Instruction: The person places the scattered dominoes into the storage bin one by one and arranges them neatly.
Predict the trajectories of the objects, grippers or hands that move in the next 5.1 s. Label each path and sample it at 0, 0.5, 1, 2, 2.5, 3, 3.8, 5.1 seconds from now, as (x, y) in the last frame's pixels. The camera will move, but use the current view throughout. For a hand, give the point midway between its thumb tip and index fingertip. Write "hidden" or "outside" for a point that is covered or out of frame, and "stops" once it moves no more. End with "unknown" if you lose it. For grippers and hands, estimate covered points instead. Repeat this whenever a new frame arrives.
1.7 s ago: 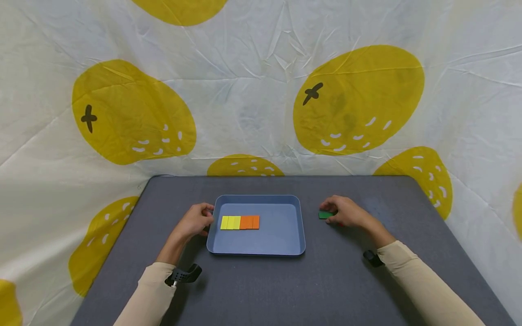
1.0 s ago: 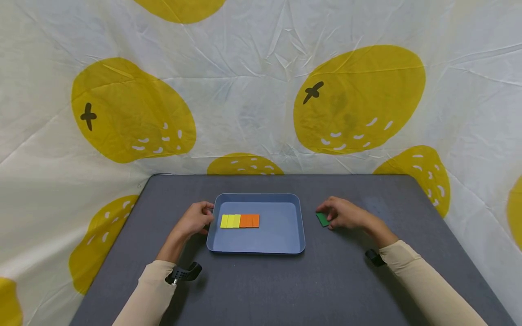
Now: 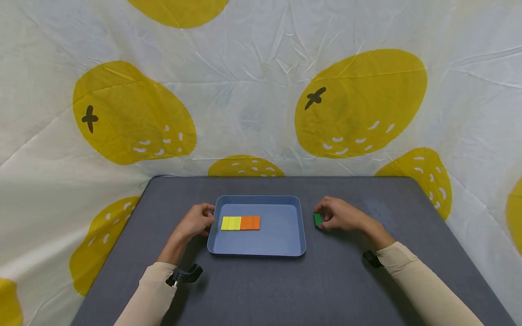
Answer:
green domino: (318, 219) (310, 213) (297, 210) (277, 212) (270, 215) (265, 221) (262, 224) (262, 226)
right hand: (323, 221) (314, 215) (300, 213) (281, 215) (274, 217) (270, 223) (266, 228) (297, 219)

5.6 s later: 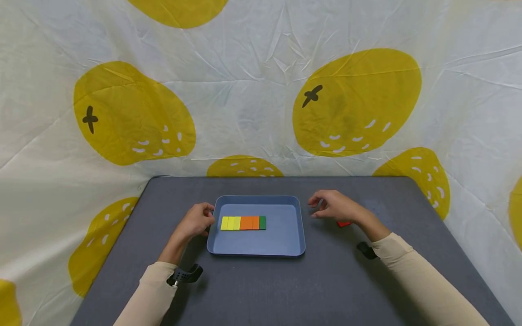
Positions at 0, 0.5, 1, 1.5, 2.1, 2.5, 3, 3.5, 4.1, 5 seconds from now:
green domino: (339, 210) (339, 210) (339, 210) (340, 213) (340, 213) (340, 212) (338, 213) (337, 213) (326, 211) (301, 206)
right hand: (317, 212) (334, 208) (344, 208) (345, 212) (345, 214) (347, 213) (344, 213) (342, 214) (331, 213) (305, 209)

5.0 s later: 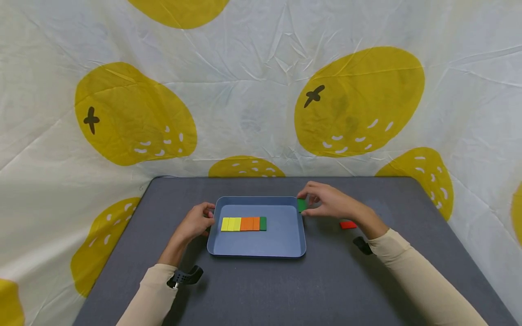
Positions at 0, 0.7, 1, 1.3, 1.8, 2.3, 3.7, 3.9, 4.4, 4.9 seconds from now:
green domino: (302, 206) (283, 210) (279, 212) (276, 214) (272, 218) (270, 222) stops
right hand: (306, 209) (287, 213) (283, 215) (280, 216) (276, 221) (276, 225) (279, 217) (287, 216) (308, 215) (322, 215)

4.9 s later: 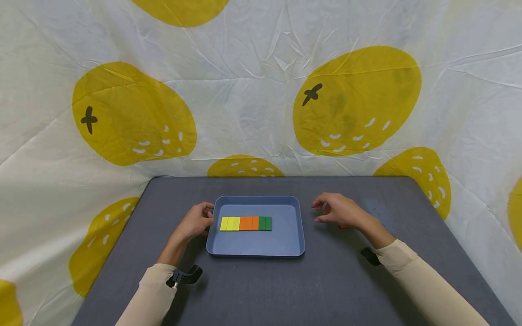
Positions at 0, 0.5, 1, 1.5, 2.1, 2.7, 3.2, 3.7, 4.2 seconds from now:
red domino: (346, 224) (346, 224) (345, 224) (343, 221) (343, 220) (337, 217) (322, 212) (308, 208) (293, 208)
right hand: (321, 215) (336, 219) (346, 223) (343, 219) (348, 222) (342, 219) (326, 213) (313, 211) (298, 212)

